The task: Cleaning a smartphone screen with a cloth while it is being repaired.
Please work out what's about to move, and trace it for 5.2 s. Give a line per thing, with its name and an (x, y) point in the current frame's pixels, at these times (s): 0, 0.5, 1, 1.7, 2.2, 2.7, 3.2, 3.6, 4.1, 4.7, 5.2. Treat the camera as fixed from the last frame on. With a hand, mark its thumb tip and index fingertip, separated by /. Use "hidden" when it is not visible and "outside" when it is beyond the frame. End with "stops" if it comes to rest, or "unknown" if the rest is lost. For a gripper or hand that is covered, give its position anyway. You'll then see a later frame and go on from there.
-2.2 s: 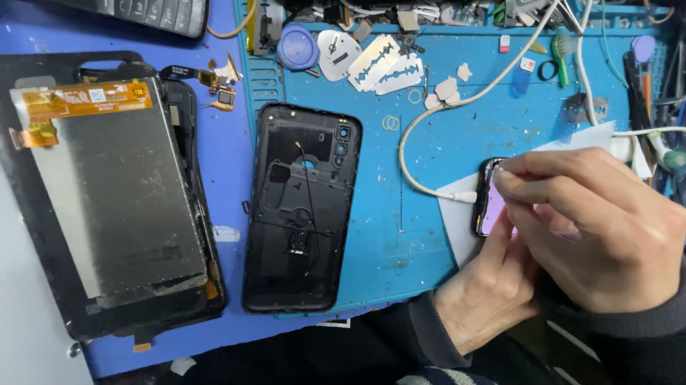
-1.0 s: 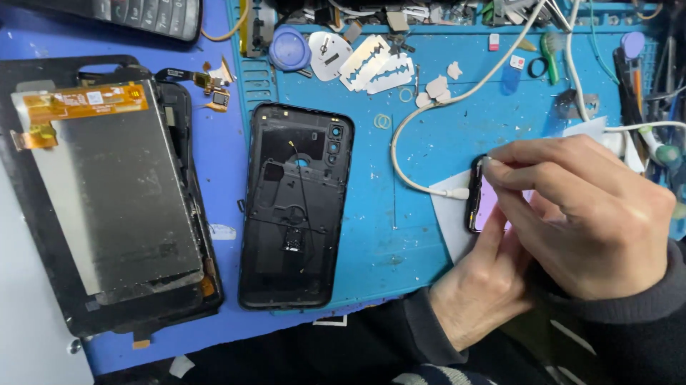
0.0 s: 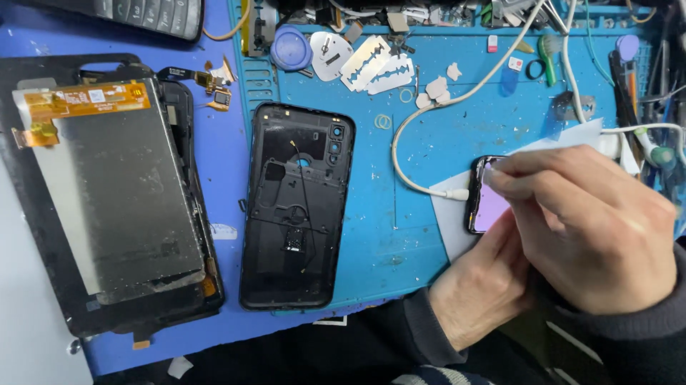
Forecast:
small white cleaning cloth: (488, 175) (488, 179) (499, 172) (497, 171) (496, 172) (493, 170) (491, 173) (497, 171) (493, 169) (506, 179) (508, 177)
left hand: (527, 291)/(538, 250) (525, 283)/(539, 243) (528, 290)/(537, 254) (531, 284)/(548, 241) (531, 287)/(554, 245) (531, 288)/(552, 246) (536, 280)/(552, 235) (528, 279)/(547, 238) (530, 282)/(544, 238) (537, 282)/(557, 236) (538, 282)/(556, 238)
right hand: (511, 182)/(507, 178) (507, 183)/(504, 177) (509, 178)/(512, 174) (514, 177)/(513, 173) (515, 184)/(516, 184) (517, 188)/(513, 182) (519, 183)/(518, 180) (517, 179)/(516, 177) (523, 179)/(516, 178) (524, 179)/(519, 180) (524, 182)/(523, 181)

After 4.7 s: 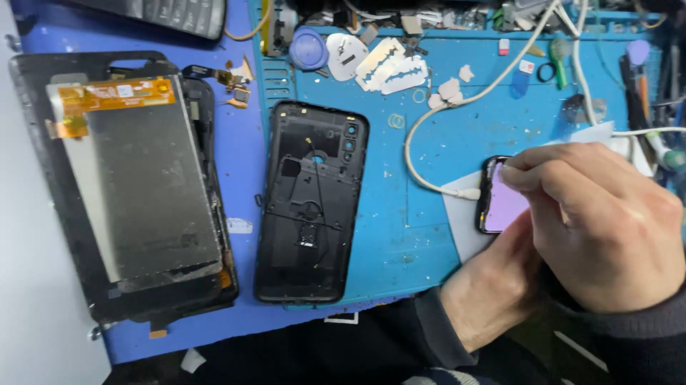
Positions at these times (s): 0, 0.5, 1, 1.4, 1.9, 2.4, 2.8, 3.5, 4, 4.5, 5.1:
small white cleaning cloth: (502, 172) (503, 171) (503, 166) (502, 175) (505, 177) (611, 179) (598, 218) (580, 220) (580, 217) (581, 228) (575, 229)
left hand: (537, 280)/(555, 233) (538, 279)/(555, 235) (538, 272)/(554, 232) (535, 275)/(552, 229) (539, 276)/(557, 228) (547, 269)/(574, 211) (504, 252)/(535, 216) (497, 219)/(522, 194) (492, 220)/(523, 195) (500, 236)/(540, 203) (498, 242)/(534, 207)
right hand: (518, 173)/(513, 172) (519, 175)/(517, 174) (519, 170)/(517, 169) (519, 172)/(516, 174) (524, 180)/(519, 177) (615, 193)/(649, 174) (577, 229)/(629, 224) (563, 226)/(619, 213) (566, 222)/(620, 211) (564, 235)/(624, 224) (563, 233)/(613, 220)

